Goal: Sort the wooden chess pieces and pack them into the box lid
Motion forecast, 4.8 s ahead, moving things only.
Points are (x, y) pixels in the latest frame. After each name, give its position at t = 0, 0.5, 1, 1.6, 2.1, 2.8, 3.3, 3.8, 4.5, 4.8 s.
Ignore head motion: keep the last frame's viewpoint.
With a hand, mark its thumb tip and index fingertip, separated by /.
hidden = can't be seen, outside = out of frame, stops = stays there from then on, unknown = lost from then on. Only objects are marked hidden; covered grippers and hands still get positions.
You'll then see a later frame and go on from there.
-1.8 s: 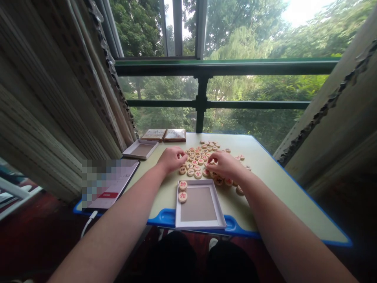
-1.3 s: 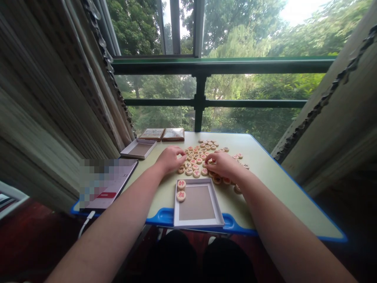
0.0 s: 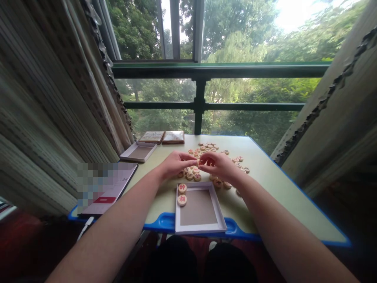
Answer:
round wooden chess piece: (199, 163) (197, 162) (195, 164) (202, 164) (204, 175) stops
left hand: (198, 163)/(199, 162) (196, 160)/(197, 160) (197, 161)/(196, 163) (192, 157)/(191, 157) (190, 164)/(192, 162) (192, 166)/(191, 164) (192, 165)/(194, 161) (193, 164)/(195, 164) stops
right hand: (199, 166)/(199, 164) (198, 168)/(200, 164) (196, 169)/(197, 165) (202, 168)/(203, 164) (203, 174)/(204, 171) (201, 168)/(199, 169) (206, 163)/(203, 163) (231, 153)/(224, 151) (207, 160)/(204, 160) (206, 162)/(202, 161)

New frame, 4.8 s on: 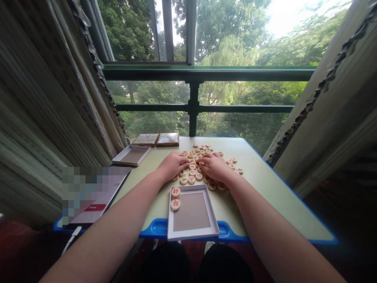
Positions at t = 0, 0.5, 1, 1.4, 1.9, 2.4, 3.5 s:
left hand: (189, 164)/(190, 164) (182, 161)/(187, 161) (178, 163)/(185, 165) (180, 162)/(185, 161) (182, 161)/(185, 160) (170, 167)/(174, 166) (176, 179)/(177, 181)
right hand: (200, 164)/(197, 163) (198, 166)/(196, 165) (214, 161)/(208, 161) (227, 164)/(223, 163) (235, 195)/(231, 192) (228, 197)/(224, 192) (234, 201)/(224, 186)

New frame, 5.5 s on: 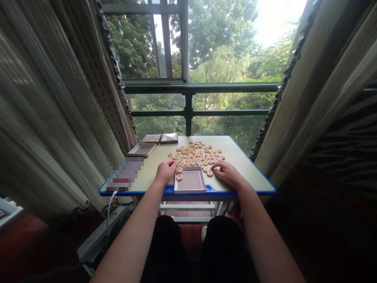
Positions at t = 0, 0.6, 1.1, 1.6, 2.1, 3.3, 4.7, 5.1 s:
left hand: (178, 162)/(178, 164) (175, 161)/(177, 163) (175, 160)/(177, 162) (177, 160)/(178, 163) (178, 161)/(179, 164) (179, 172)/(181, 168) (184, 153)/(188, 153) (179, 154)/(186, 155)
right hand: (214, 171)/(211, 170) (214, 170)/(213, 169) (218, 172)/(212, 168) (215, 171)/(210, 166) (210, 173)/(208, 169) (196, 160)/(193, 162) (198, 154)/(195, 155) (194, 158)/(191, 160)

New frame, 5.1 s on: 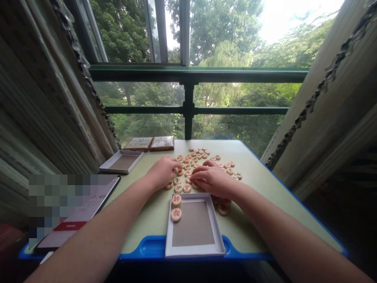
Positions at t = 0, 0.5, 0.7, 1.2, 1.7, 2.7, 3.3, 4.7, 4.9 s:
round wooden chess piece with red character: hidden hidden hidden (188, 169) (191, 168) (175, 213) stops
left hand: (173, 170)/(183, 171) (178, 171)/(184, 173) (183, 173)/(183, 173) (190, 173)/(188, 162) (191, 174)/(189, 164) (184, 171)/(170, 174) (178, 166)/(165, 170) (181, 171)/(181, 171) (180, 172)/(180, 171)
right hand: (196, 179)/(190, 181) (195, 179)/(193, 182) (196, 177)/(194, 179) (195, 169)/(193, 167) (193, 173)/(191, 166) (179, 215)/(180, 212) (193, 198)/(191, 193) (199, 171)/(196, 171) (197, 167)/(196, 165)

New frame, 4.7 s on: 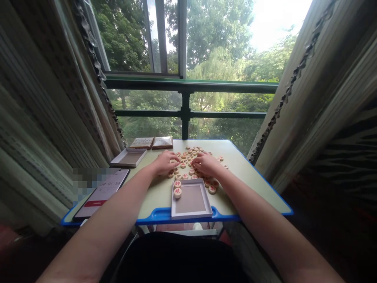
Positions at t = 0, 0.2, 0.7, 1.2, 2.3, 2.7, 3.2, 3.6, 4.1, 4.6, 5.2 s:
shallow white box lid: (190, 198) (190, 198) (190, 198) (190, 198) (190, 198) (189, 199) (186, 199) (184, 194) (184, 190) stops
round wooden chess piece with red character: hidden hidden (194, 163) (193, 163) (186, 200) (181, 204) (173, 203) (172, 199) (172, 194) stops
left hand: (181, 163)/(180, 164) (180, 163)/(179, 164) (177, 176)/(174, 177) (176, 177)/(174, 177) (173, 179)/(173, 180) (174, 181)/(175, 182) (173, 181)/(173, 183) (170, 178)/(172, 181) (170, 175)/(172, 178) (168, 175)/(172, 174) (168, 175)/(172, 174)
right hand: (194, 163)/(192, 164) (193, 160)/(192, 159) (192, 162)/(194, 162) (191, 162)/(196, 162) (183, 202)/(190, 201) (183, 206)/(183, 205) (175, 206)/(176, 204) (173, 201)/(174, 198) (173, 196)/(174, 194) stops

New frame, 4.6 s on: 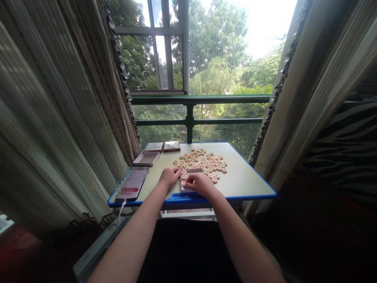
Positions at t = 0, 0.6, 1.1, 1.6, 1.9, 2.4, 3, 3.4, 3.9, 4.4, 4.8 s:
left hand: (179, 170)/(182, 170) (179, 170)/(182, 170) (179, 170)/(181, 170) (178, 170)/(181, 170) (177, 170)/(180, 171) (176, 169)/(178, 169) (175, 167)/(177, 164) (184, 154)/(187, 153) (190, 163)/(193, 164) (191, 162)/(192, 160) (189, 161)/(189, 162)
right hand: (185, 183)/(186, 183) (185, 182)/(186, 183) (186, 182)/(187, 184) (187, 181)/(189, 184) (188, 181)/(188, 184) (207, 162)/(203, 162) (199, 164)/(197, 164) (199, 164)/(199, 164) (201, 163)/(200, 164) (199, 162)/(194, 162) (196, 163)/(196, 163)

